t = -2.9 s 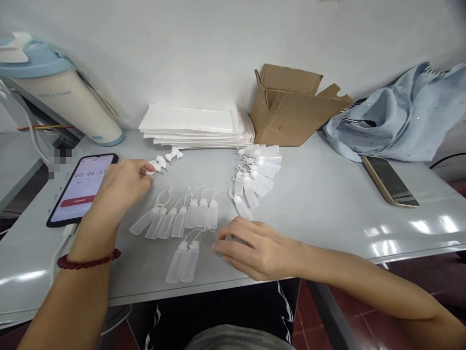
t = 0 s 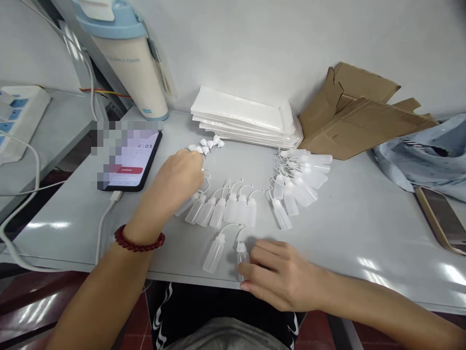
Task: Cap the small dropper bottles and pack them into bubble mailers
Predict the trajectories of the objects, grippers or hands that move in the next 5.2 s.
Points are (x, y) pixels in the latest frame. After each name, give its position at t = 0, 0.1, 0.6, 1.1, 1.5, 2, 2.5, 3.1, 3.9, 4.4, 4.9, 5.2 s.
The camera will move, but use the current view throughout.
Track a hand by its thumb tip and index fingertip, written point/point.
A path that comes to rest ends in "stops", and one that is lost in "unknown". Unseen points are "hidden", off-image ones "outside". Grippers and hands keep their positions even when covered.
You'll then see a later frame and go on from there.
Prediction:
small translucent dropper bottle: (243, 261) (250, 257) (259, 266) (263, 259) (299, 219) (291, 229) (295, 223) (293, 225) (293, 225) (294, 207) (300, 207) (301, 208)
white needle-tip cap: hidden hidden hidden (244, 167) (260, 172) (292, 204) (284, 204) (281, 212) (279, 215) (280, 203) stops
right hand: (244, 286)/(240, 273) (246, 283)/(249, 276) (248, 287)/(251, 244) (265, 265)/(254, 251) (301, 213)/(286, 214) (296, 218)/(282, 222) (302, 212)/(286, 202) (295, 210)/(285, 205) (293, 209)/(284, 207) (301, 203)/(296, 222) (303, 213)/(295, 200) (306, 211)/(298, 201)

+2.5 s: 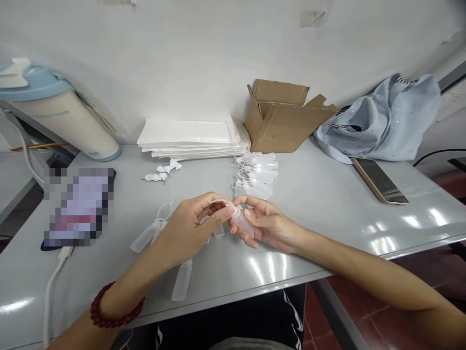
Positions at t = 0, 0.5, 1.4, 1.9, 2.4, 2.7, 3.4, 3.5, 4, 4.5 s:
small translucent dropper bottle: (244, 224) (244, 226) (245, 226) (244, 209) (246, 208) (247, 208) (244, 213) (246, 210) (244, 213) (260, 178)
white needle-tip cap: (232, 209) (231, 217) (229, 221) (230, 209) (230, 210) (231, 210) (233, 220) (233, 216) (234, 217) (248, 173)
left hand: (234, 209)/(235, 211) (230, 218)/(237, 219) (237, 223)/(239, 226) (234, 214)/(234, 214) (229, 206)/(230, 224) (233, 209)/(227, 236) (234, 221)/(231, 226) (237, 220)/(232, 227) (235, 223)/(231, 225) (165, 174)/(174, 171)
right hand: (244, 213)/(235, 206) (241, 212)/(237, 210) (239, 211)/(237, 211) (247, 204)/(250, 222) (250, 212)/(240, 203) (252, 210)/(243, 203) (250, 198)/(249, 214) (252, 201)/(246, 210) (248, 202)/(244, 210) (263, 181)/(262, 176)

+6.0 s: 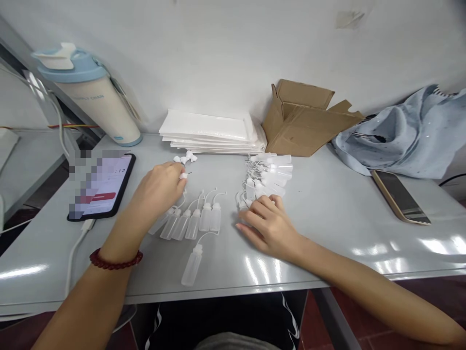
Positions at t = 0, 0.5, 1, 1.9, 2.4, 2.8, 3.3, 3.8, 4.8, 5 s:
small translucent dropper bottle: (245, 211) (244, 208) (250, 208) (254, 211) (254, 212) (254, 213) (254, 213) stops
white needle-tip cap: (183, 176) (215, 183) (229, 193) (243, 207) (243, 209) (242, 210) (244, 210) (245, 208) (246, 210) (247, 211)
left hand: (183, 178)/(184, 180) (219, 188)/(216, 185) (235, 196)/(233, 194) (244, 209)/(246, 209) (248, 211)/(248, 213) (244, 204)/(236, 227) (247, 207)/(245, 219) (251, 211)/(251, 215) (249, 213)/(249, 225) (251, 213)/(249, 225)
right hand: (240, 223)/(242, 220) (244, 221)/(240, 215) (255, 217)/(251, 210) (264, 208)/(256, 208) (264, 210)/(257, 210) (263, 212)/(256, 210) (262, 212)/(257, 209) (263, 209)/(258, 207) (265, 207)/(254, 210) (263, 202)/(256, 216)

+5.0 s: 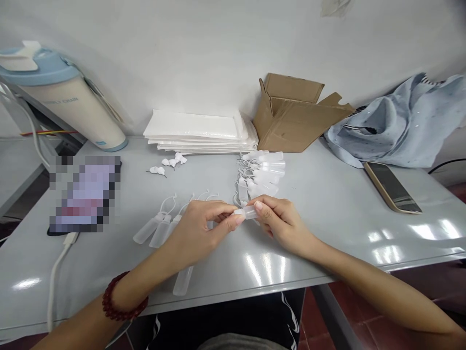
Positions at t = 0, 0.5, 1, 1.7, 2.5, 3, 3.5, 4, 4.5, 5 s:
small translucent dropper bottle: (249, 212) (251, 206) (269, 184) (269, 178) stops
small translucent dropper bottle: (183, 278) (183, 278) (183, 278) (183, 278) (183, 278) (192, 264) (226, 241) (232, 206) (234, 213) (240, 202)
white needle-tip cap: (239, 213) (239, 206) (256, 179) hidden hidden hidden hidden hidden hidden hidden
white needle-tip cap: hidden hidden hidden (160, 176) (158, 180) (158, 172) (176, 168) (220, 190) (220, 200) (228, 203)
left hand: (242, 215)/(241, 228) (229, 203)/(219, 223) (165, 170)/(166, 169) (157, 178)/(165, 171) (159, 179)/(163, 175) (159, 174)/(163, 168) (182, 171)/(178, 168) (220, 186)/(220, 187) (222, 198)/(223, 197) (229, 206)/(230, 203)
right hand: (255, 203)/(248, 218) (260, 202)/(247, 204) (265, 188)/(263, 183) (248, 213)/(248, 211) (227, 232)/(223, 232) (181, 299)/(195, 289) (222, 266)/(223, 265) (237, 220)/(235, 227) (240, 213)/(242, 220) (243, 192)/(239, 206)

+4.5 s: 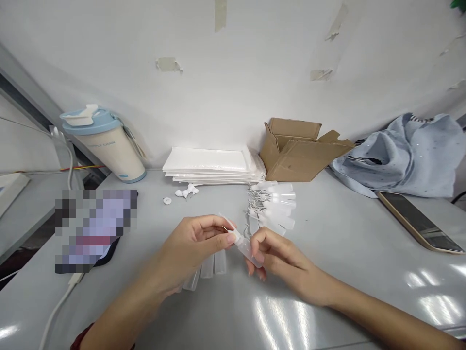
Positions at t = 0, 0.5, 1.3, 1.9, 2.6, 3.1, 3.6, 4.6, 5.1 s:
small translucent dropper bottle: (250, 252) (255, 240) (257, 242) (258, 240) (261, 239) (263, 245) (263, 244) (262, 245) (285, 201)
white needle-tip cap: (234, 236) (242, 240) (244, 241) (242, 240) (245, 239) (246, 244) (246, 245) (251, 249) (269, 197)
left hand: (236, 234)/(237, 232) (244, 244)/(244, 240) (246, 244)/(248, 256) (247, 240)/(238, 265) (248, 242)/(246, 260) (247, 247)/(237, 274) (247, 241)/(242, 267) (245, 255)/(252, 254) (186, 203)/(189, 200)
right hand: (256, 252)/(259, 261) (257, 228)/(253, 242) (260, 231)/(252, 240) (257, 240)/(250, 240) (261, 240)/(252, 238) (260, 248)/(250, 248) (259, 247)/(251, 240) (261, 230)/(277, 253) (288, 210)/(278, 196)

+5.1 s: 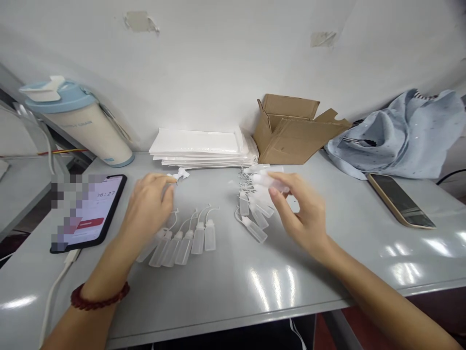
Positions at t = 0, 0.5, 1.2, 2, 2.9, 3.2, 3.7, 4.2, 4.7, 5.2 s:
small translucent dropper bottle: (210, 235) (210, 235) (215, 230) (234, 225) (239, 219) stops
white needle-tip cap: (164, 188) (169, 192) (183, 201) (197, 191) (225, 218) (227, 218) (227, 219) (227, 217) (228, 218) (229, 221)
left hand: (175, 187)/(179, 183) (163, 193)/(174, 186) (184, 200)/(186, 200) (204, 194)/(204, 192) (228, 216)/(230, 228) (229, 220)/(235, 220) (231, 216)/(228, 232) (233, 222)/(233, 216) (233, 221)/(235, 221) (229, 218)/(216, 241)
right hand: (275, 192)/(266, 178) (274, 182)/(269, 170) (222, 270)/(210, 250) (239, 229)/(236, 233) (247, 226)/(236, 225) (250, 225)/(239, 223) (248, 228)/(241, 223) stops

